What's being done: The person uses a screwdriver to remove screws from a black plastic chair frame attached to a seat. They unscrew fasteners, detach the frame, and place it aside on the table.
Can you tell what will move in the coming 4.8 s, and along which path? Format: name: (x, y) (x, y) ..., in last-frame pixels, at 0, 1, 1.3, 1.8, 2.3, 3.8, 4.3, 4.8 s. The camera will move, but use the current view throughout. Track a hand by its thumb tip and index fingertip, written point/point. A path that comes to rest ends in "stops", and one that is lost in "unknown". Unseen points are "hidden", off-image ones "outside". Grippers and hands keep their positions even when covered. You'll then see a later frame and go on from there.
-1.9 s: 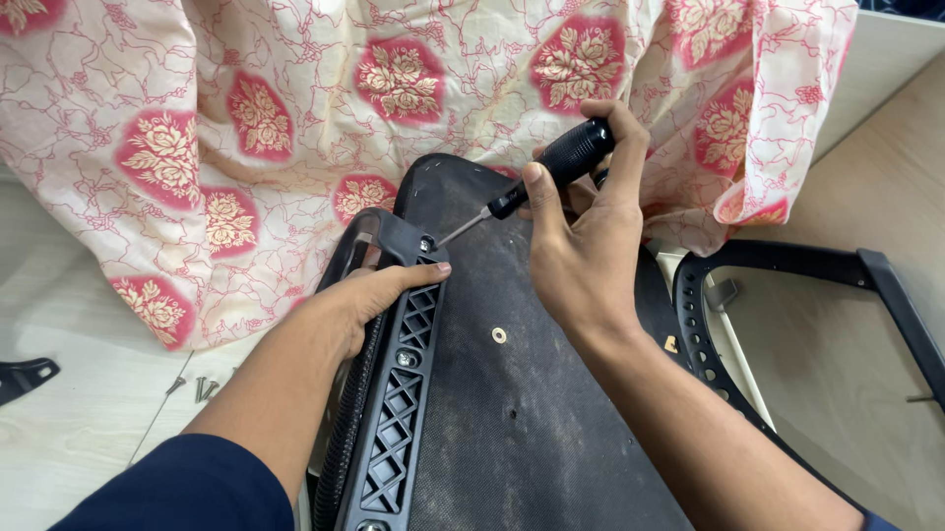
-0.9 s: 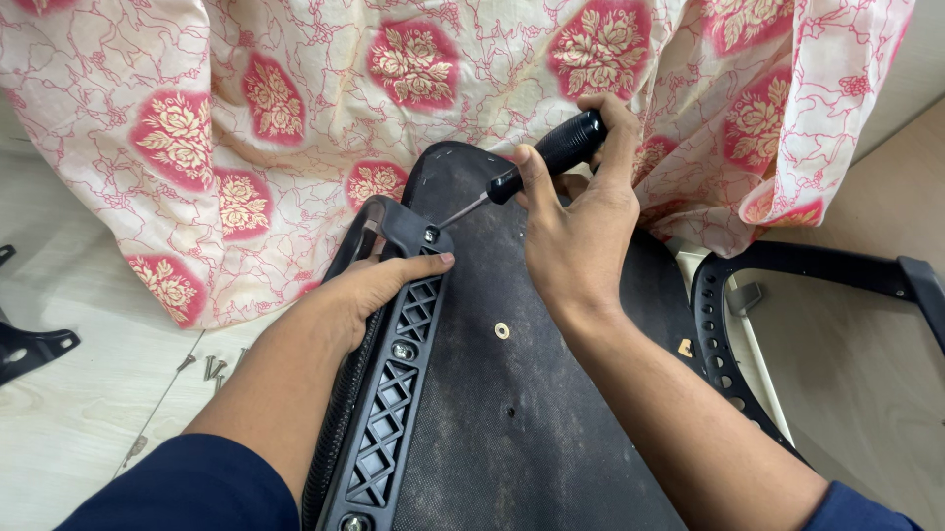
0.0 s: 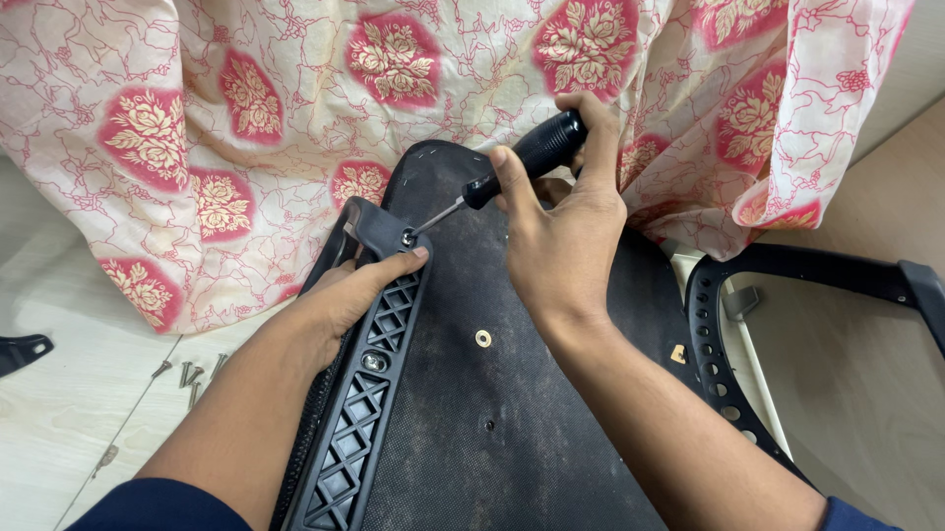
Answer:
black-handled screwdriver: (502, 177) (487, 161) (479, 156) (501, 181) (486, 160) (501, 162) (499, 160) (508, 169)
left hand: (425, 254)/(408, 276) (425, 258)/(400, 279) (424, 259)/(401, 279) (427, 263)/(416, 295) (423, 253)/(415, 282) (431, 242)/(387, 260) (430, 243)/(393, 259) (428, 245)/(394, 259)
right hand: (500, 151)/(560, 99) (485, 91)/(517, 115) (477, 116)/(495, 108) (514, 115)/(539, 142) (490, 140)/(502, 123) (517, 95)/(547, 68) (514, 78)/(533, 90) (535, 101)/(549, 121)

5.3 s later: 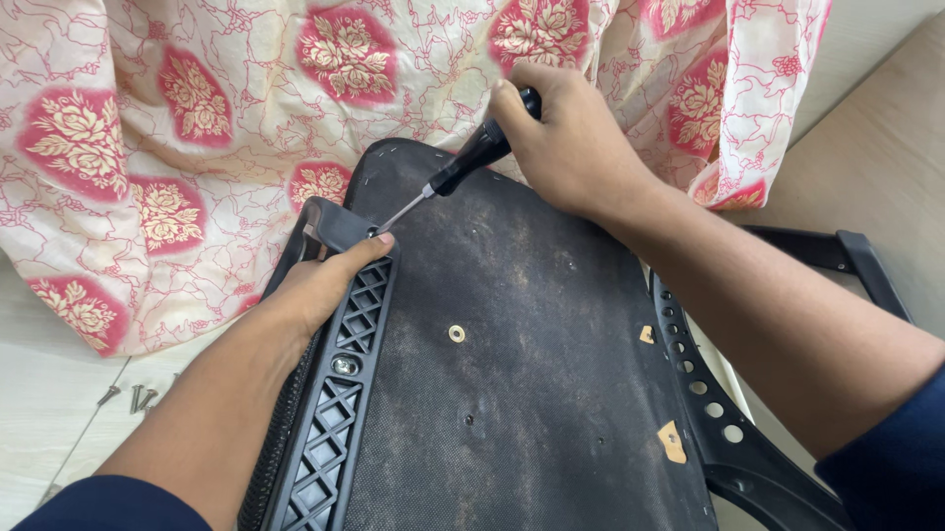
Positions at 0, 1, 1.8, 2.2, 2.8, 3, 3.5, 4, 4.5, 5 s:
right hand: (492, 87)/(501, 113) (486, 74)/(515, 91) (486, 109)/(502, 91) (479, 98)/(505, 91) (486, 74)/(508, 99) (485, 75)/(502, 82) (485, 74)/(502, 97) (475, 85)/(489, 84) (484, 84)/(501, 105) (499, 79)/(522, 141)

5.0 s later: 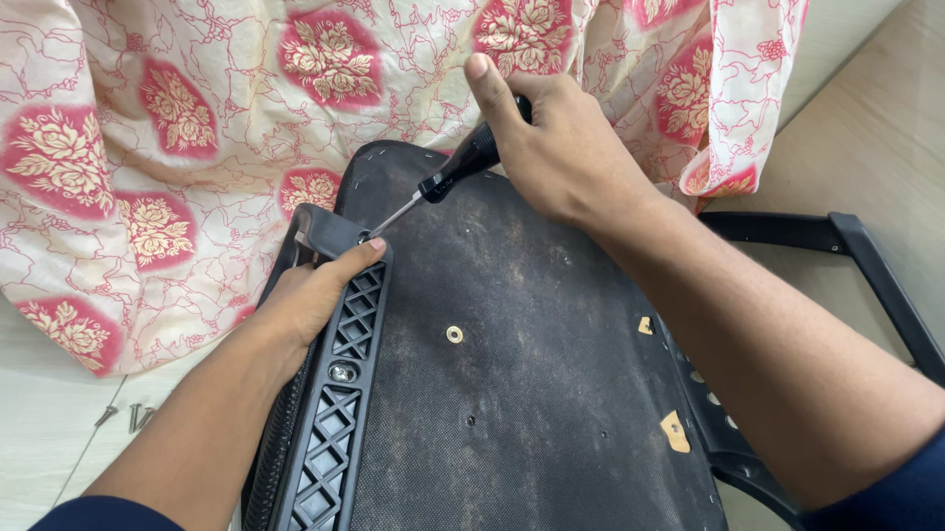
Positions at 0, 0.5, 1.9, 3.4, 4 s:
left hand: (379, 247)/(368, 279) (381, 250)/(350, 269) (381, 246)/(356, 273) (378, 255)/(373, 291) (375, 253)/(376, 288)
right hand: (484, 80)/(510, 140) (477, 79)/(496, 135) (474, 91)/(489, 128) (460, 93)/(473, 70) (462, 85)/(489, 112)

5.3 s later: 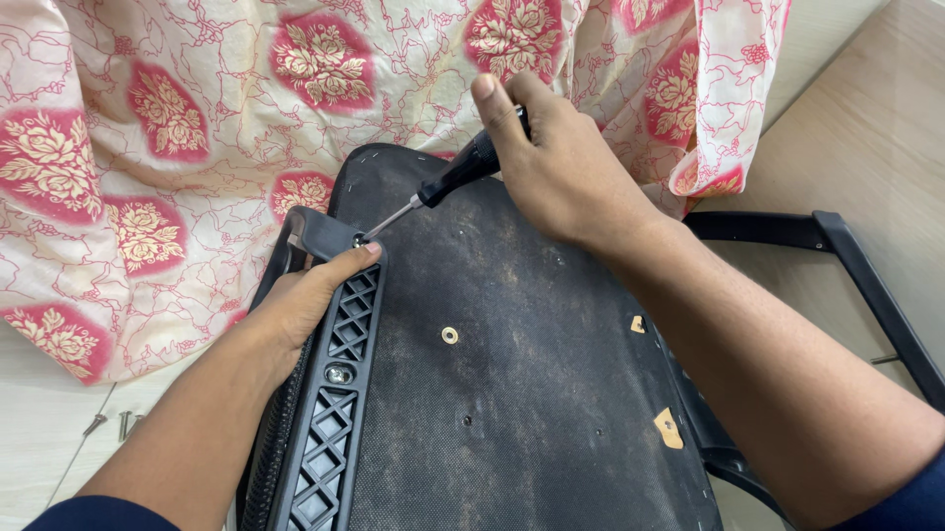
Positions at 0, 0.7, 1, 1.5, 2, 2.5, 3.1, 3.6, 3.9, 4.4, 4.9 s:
black-handled screwdriver: (452, 177) (446, 173) (439, 173) (447, 177) (448, 183) (453, 178) (446, 172) (451, 174) (453, 182) (431, 171) (427, 172)
left hand: (372, 254)/(370, 285) (372, 253)/(369, 286) (371, 254)/(368, 288) (372, 252)/(370, 288) (369, 252)/(370, 288) (370, 250)/(368, 288) (371, 250)/(369, 287) (370, 248)/(371, 286) (369, 247)/(371, 288) (368, 245)/(357, 271) (366, 246)/(351, 271)
right hand: (492, 94)/(510, 126) (456, 94)/(478, 98) (466, 90)/(492, 141) (482, 99)/(506, 153) (472, 105)/(482, 131) (472, 110)/(481, 107) (474, 101)/(483, 86) (480, 103)/(489, 102) (489, 125)/(494, 119) (433, 114)/(450, 93) (437, 101)/(457, 99)

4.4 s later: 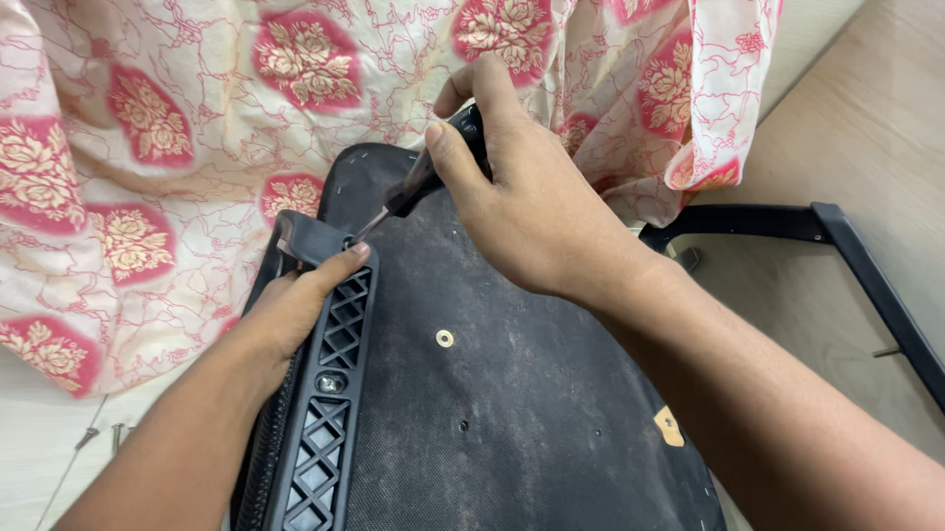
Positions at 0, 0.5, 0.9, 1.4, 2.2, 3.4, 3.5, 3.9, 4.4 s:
right hand: (422, 121)/(439, 98) (426, 106)/(447, 103) (442, 110)/(459, 114) (439, 103)/(461, 126) (450, 112)/(468, 122) (460, 91)/(476, 99) (459, 90)/(486, 118) (454, 105)/(474, 108) (472, 77)/(481, 119)

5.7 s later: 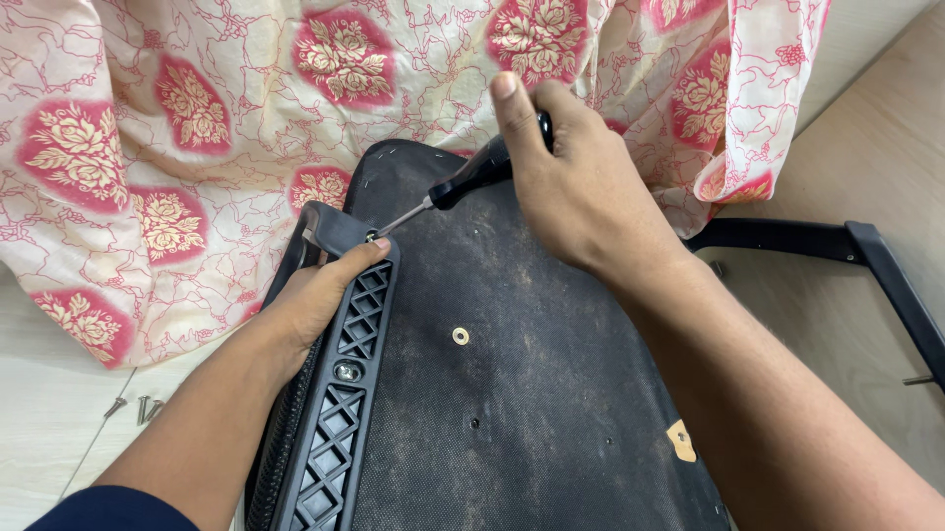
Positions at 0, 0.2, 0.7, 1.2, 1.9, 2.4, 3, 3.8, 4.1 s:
right hand: (512, 100)/(528, 140) (490, 100)/(503, 97) (506, 94)/(518, 115) (498, 89)/(510, 115) (495, 99)/(521, 101) (510, 96)/(531, 101) (535, 109)/(533, 142) (522, 105)/(528, 117) (525, 115)/(536, 137)

